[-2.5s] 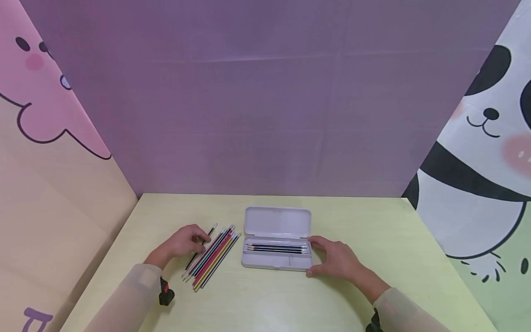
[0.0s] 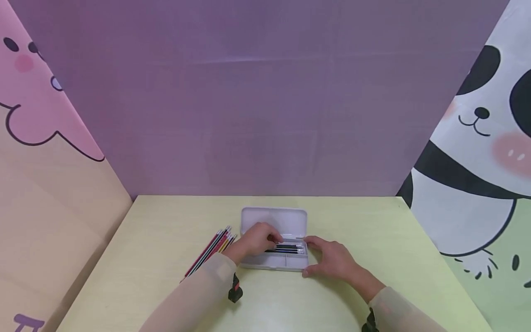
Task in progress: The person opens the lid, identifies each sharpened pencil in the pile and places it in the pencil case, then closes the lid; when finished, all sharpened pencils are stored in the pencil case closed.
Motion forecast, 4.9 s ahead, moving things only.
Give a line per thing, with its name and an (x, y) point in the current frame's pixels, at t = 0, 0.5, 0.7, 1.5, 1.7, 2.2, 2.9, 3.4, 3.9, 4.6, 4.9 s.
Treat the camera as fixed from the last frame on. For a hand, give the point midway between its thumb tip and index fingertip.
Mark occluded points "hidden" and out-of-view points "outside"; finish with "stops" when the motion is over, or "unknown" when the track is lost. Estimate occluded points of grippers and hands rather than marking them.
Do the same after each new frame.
red pencil: (201, 256) (201, 256) (201, 256) (201, 256) (201, 256) (201, 256) (200, 255) (198, 252) (197, 250) (199, 238) (220, 231)
left hand: (288, 242) (287, 242) (283, 242) (268, 236) (255, 235) (222, 239) (219, 245) (219, 246) (217, 241) (219, 230) (238, 226)

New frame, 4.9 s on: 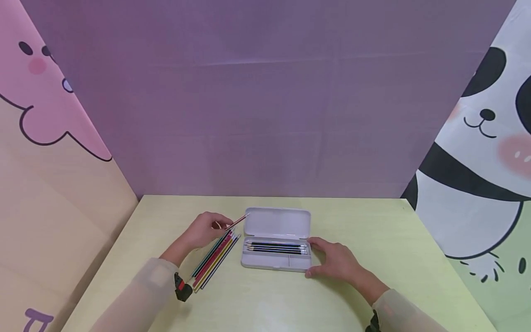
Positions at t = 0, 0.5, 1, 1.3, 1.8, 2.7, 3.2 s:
red pencil: (224, 231) (269, 236) (278, 245) stops
left hand: (242, 226) (279, 232) (289, 244) (289, 246) (290, 246) (281, 240) (243, 237)

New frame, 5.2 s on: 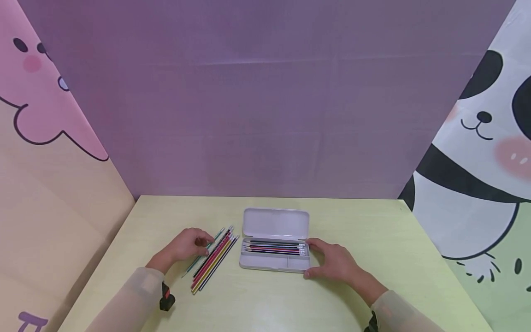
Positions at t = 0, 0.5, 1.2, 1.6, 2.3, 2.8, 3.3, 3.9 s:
teal pencil: (203, 252) (202, 249) (239, 231) (269, 239) (276, 247) stops
left hand: (224, 244) (220, 239) (252, 228) (279, 236) (288, 244) (286, 245) (278, 234) (249, 227)
right hand: (314, 254) (314, 253) (313, 254) (314, 254) (313, 254) (313, 254) (313, 254) (314, 243)

